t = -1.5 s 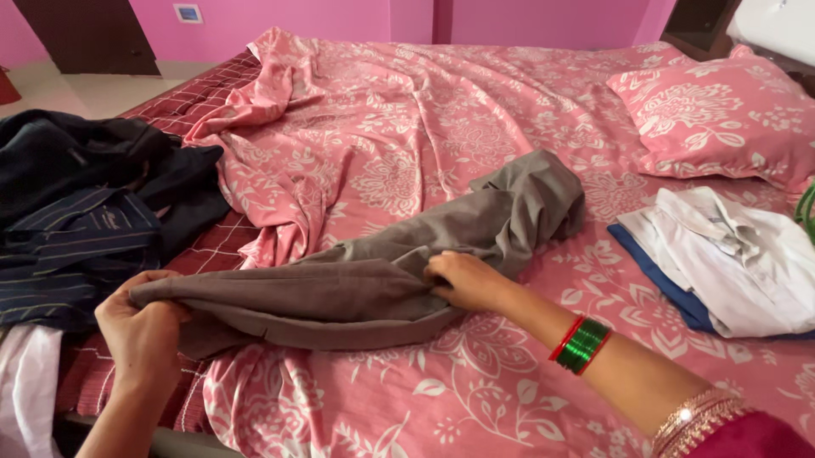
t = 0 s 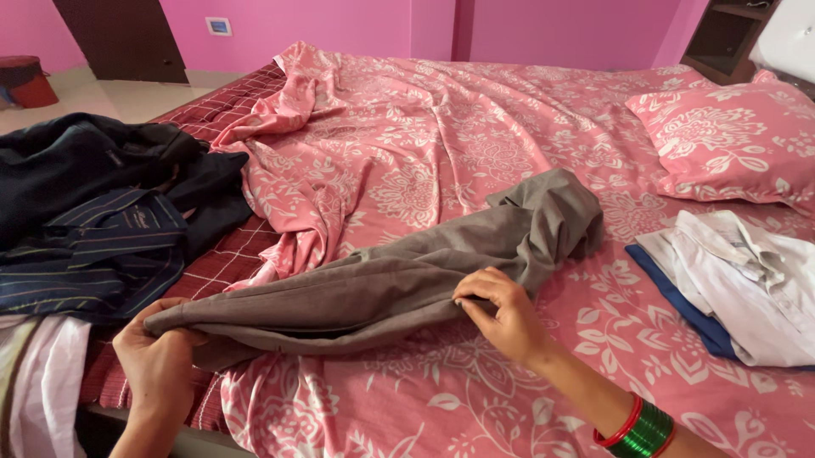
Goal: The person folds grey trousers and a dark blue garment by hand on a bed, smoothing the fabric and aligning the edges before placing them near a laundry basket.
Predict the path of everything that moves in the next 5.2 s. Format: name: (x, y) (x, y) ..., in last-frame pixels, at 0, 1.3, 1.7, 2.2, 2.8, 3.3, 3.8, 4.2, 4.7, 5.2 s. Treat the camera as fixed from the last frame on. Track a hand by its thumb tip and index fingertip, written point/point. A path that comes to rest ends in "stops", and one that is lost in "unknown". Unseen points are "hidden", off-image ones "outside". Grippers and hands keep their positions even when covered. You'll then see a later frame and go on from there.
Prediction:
grey trousers: (401, 282) (390, 297) (381, 296) (392, 238) (548, 97) (488, 227) (455, 325) (493, 326) (498, 318) (480, 318)
left hand: (190, 332)/(197, 305) (194, 332)/(201, 302) (189, 296)/(203, 269) (228, 184)/(242, 155) (290, 7)/outside (258, 124)/(262, 120) (331, 240)/(319, 231) (506, 254)/(496, 260) (477, 230)/(464, 241) (391, 225)/(377, 243)
right hand: (462, 302)/(461, 297) (437, 305)/(431, 303) (448, 287)/(445, 283) (519, 221)/(512, 211) outside (623, 110)/(605, 120) (488, 263)/(490, 268) (504, 260)/(495, 260) (519, 288)/(532, 283) (565, 302)/(568, 284)

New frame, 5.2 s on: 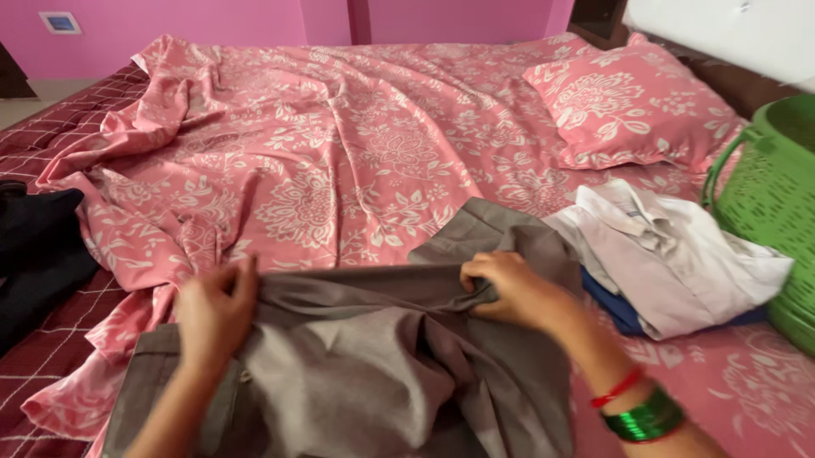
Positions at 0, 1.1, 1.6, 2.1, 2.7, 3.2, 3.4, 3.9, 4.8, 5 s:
grey trousers: (382, 350) (382, 360) (359, 351) (375, 357) (369, 327) (174, 160) outside hidden outside outside
left hand: (260, 261)/(250, 283) (283, 308)/(270, 336) (275, 302)/(263, 326) (327, 220)/(311, 237) (320, 246)/(300, 242) (71, 57)/(105, 112) outside outside outside outside
right hand: (472, 311)/(472, 291) (432, 340)/(418, 314) (422, 334)/(407, 309) (450, 341)/(436, 320) (445, 310)/(441, 287) (384, 8)/(372, 5) outside unknown

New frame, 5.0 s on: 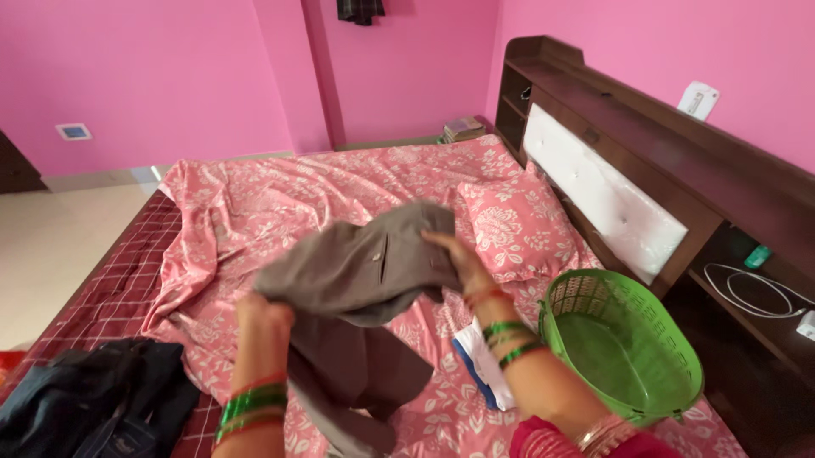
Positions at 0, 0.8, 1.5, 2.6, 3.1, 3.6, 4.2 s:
grey trousers: (357, 299) (371, 202) (374, 205) (382, 191) (374, 185) (361, 196) (356, 229)
left hand: (294, 283)/(308, 289) (341, 273)/(341, 271) (363, 278)/(347, 260) (368, 264)/(355, 245) (388, 287)/(356, 262) (344, 270)/(322, 261) (335, 303)/(327, 298)
right hand: (425, 235)/(416, 238) (352, 66)/(363, 46) (361, 62)/(372, 56) outside outside outside (357, 11)/(363, 14)

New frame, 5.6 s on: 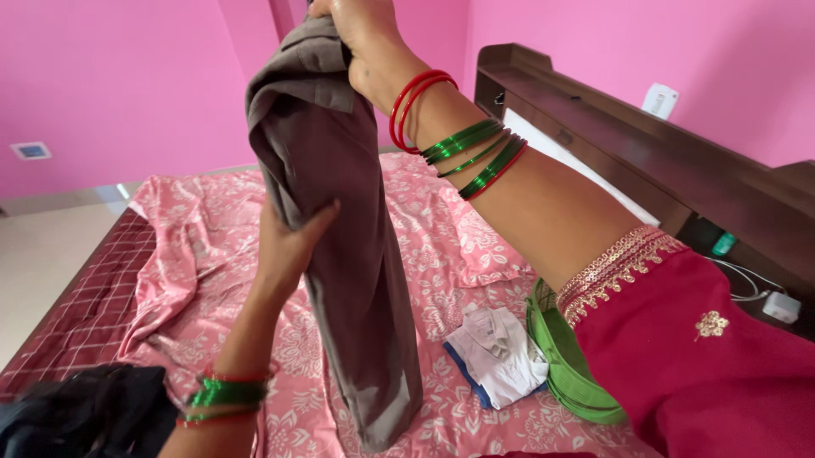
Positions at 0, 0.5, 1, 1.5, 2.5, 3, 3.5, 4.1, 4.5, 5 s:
grey trousers: (346, 242) (332, 236) (304, 252) (206, 236) (347, 347) (326, 347) (322, 349) (307, 373) (317, 370) (313, 381)
left hand: (329, 205)/(304, 174) (329, 295)/(316, 281) (308, 350)/(295, 342) (144, 348)/(136, 337) (362, 394)/(370, 392) (287, 333)/(312, 335) (246, 340)/(276, 343) (279, 406)/(273, 386) (327, 397)/(322, 377) (363, 400)/(355, 377)
right hand: (312, 5)/(320, 11) (337, 45)/(322, 40) (308, 48)/(304, 40) (240, 16)/(233, 20) (400, 274)/(404, 254) (305, 307)/(311, 295) (256, 343)/(268, 318) (300, 406)/(302, 387) (348, 388)/(348, 365) (373, 370)/(373, 348)

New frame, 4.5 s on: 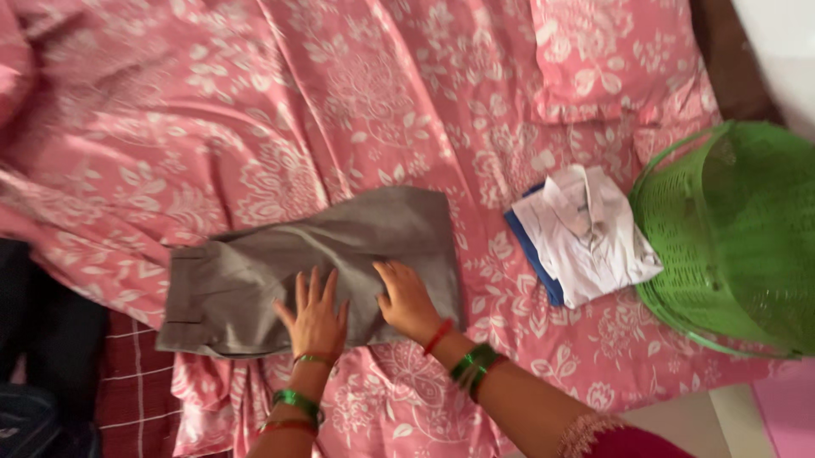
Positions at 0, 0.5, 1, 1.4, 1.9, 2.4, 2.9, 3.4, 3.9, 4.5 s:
grey trousers: (325, 267) (316, 278) (312, 280) (302, 287) (306, 280) (306, 288) (314, 284) (330, 284) (328, 294) (251, 268)
left hand: (346, 305)/(332, 274) (391, 295)/(375, 263) (406, 293)/(393, 261) (407, 295)/(395, 261) (408, 296)/(394, 266) (410, 299)/(392, 265) (433, 295)/(423, 276) (446, 329)/(431, 301) (380, 329)/(363, 302) (302, 341)/(315, 330)
right hand: (380, 299)/(377, 265) (405, 257)/(404, 225) (388, 210)/(390, 187) (410, 200)/(414, 199) (392, 251)/(388, 215) (426, 280)/(450, 246) (430, 287)/(430, 262) (455, 291)/(453, 271) (424, 284)/(420, 253) (208, 295)/(205, 260)

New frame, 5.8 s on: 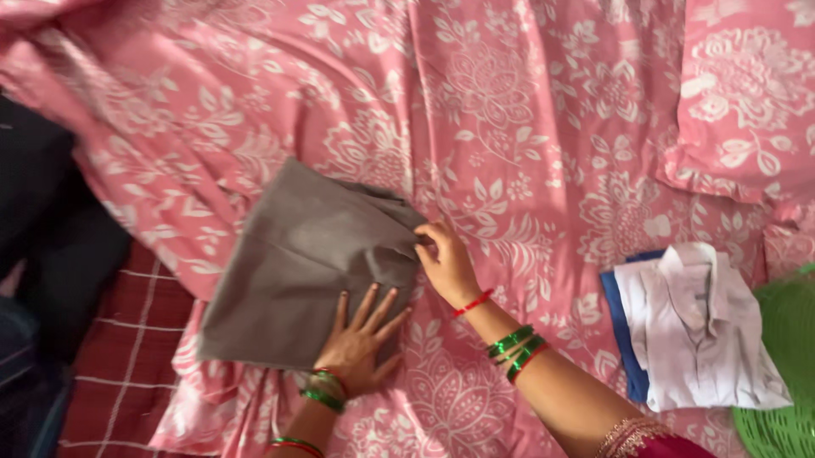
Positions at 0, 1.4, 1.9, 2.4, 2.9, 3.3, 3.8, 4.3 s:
left hand: (400, 360)/(407, 307) (388, 358)/(401, 311) (391, 357)/(401, 310) (393, 358)/(404, 310) (392, 356)/(405, 310) (385, 366)/(387, 332) (390, 354)/(402, 310) (388, 351)/(404, 308)
right hand: (418, 245)/(418, 230) (417, 275)/(407, 253) (404, 299)/(400, 301) (401, 224)/(420, 233) (399, 190)/(408, 201) (352, 308)/(333, 283) (404, 201)/(407, 182) (428, 247)/(424, 240)

